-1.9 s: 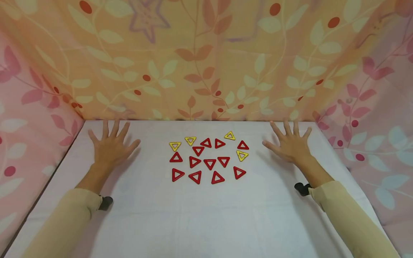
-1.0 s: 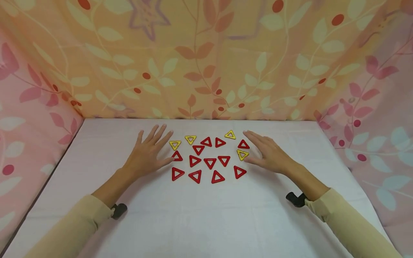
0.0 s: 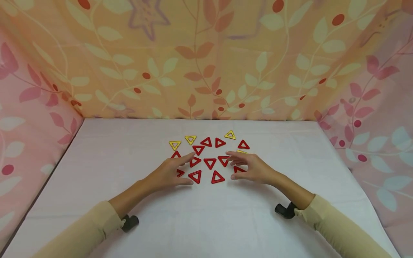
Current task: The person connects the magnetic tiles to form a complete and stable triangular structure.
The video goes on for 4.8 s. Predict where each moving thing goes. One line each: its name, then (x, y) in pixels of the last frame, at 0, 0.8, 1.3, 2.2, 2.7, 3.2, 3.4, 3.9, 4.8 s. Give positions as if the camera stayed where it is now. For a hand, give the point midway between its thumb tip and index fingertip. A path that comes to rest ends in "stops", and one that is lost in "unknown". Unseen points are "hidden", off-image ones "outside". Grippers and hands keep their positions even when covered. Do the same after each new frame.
red and yellow triangular magnetic tile: (196, 176) (196, 176) (197, 177) (200, 179) (201, 178) stops
left hand: (193, 169) (195, 175) (199, 173) (201, 175) stops
right hand: (227, 166) (221, 176) (217, 177) (215, 179) (213, 180) stops

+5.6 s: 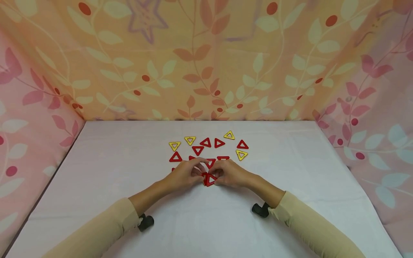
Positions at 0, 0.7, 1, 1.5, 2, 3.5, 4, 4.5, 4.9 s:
red and yellow triangular magnetic tile: hidden hidden hidden (238, 173) (238, 172) (230, 173) (225, 175) (222, 175) (221, 175)
right hand: (210, 180) (210, 180) (213, 179) (223, 164) (236, 167) (230, 173) (223, 174) stops

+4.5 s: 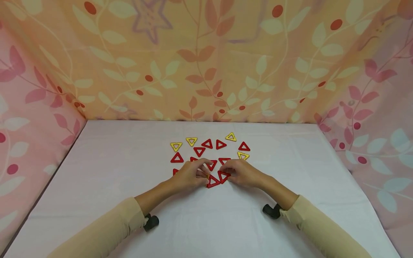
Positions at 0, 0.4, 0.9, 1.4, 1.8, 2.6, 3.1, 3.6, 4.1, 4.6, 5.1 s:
red and yellow triangular magnetic tile: (223, 176) (222, 176) (220, 176) (220, 176) (219, 177) (218, 175) (218, 174) (217, 175) (215, 177) stops
right hand: (222, 176) (222, 175) (220, 174) (221, 174) (219, 174) (217, 176) (216, 175) (215, 174) (215, 177) (215, 180) (213, 181)

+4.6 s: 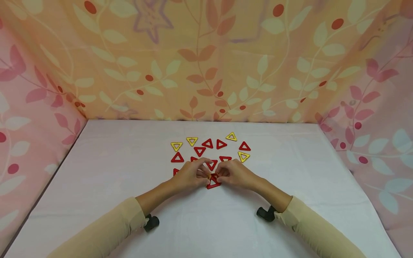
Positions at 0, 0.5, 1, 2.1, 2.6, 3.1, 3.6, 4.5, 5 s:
red and yellow triangular magnetic tile: (225, 159) (225, 159) (225, 159) (225, 159) (225, 159) (226, 161) (227, 166) (227, 175) (226, 178)
right hand: (216, 180) (214, 181) (213, 183) (218, 167) (224, 158) (224, 161) (225, 166) (225, 175) (222, 179)

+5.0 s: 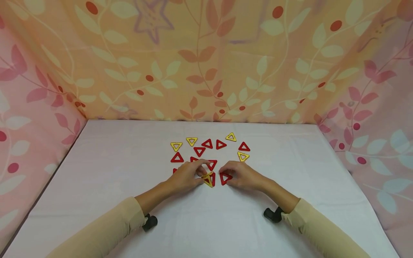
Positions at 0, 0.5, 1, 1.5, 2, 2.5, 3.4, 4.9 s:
red and yellow triangular magnetic tile: (225, 178) (223, 179) (222, 180) (220, 180) (220, 180) (220, 180) (219, 178) (214, 179)
right hand: (222, 179) (220, 179) (218, 180) (218, 180) (218, 180) (218, 180) (217, 177) (211, 177)

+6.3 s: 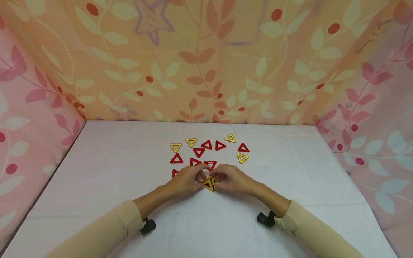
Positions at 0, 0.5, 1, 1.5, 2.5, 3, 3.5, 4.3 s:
red and yellow triangular magnetic tile: (208, 184) (210, 193) (210, 197) stops
red and yellow triangular magnetic tile: (210, 186) (212, 194) (212, 197) stops
red and yellow triangular magnetic tile: (209, 179) (210, 187) (211, 191) stops
red and yellow triangular magnetic tile: (214, 183) (215, 191) (216, 195) stops
red triangular magnetic tile: (195, 163) (195, 163) (195, 163) (195, 163) (195, 163) (195, 164) (198, 167) (203, 167)
left hand: (207, 180) (209, 188) (210, 192) (206, 187) (192, 158) (195, 160) (196, 162) (200, 162)
right hand: (211, 184) (211, 193) (212, 197) (215, 187) (215, 164) stops

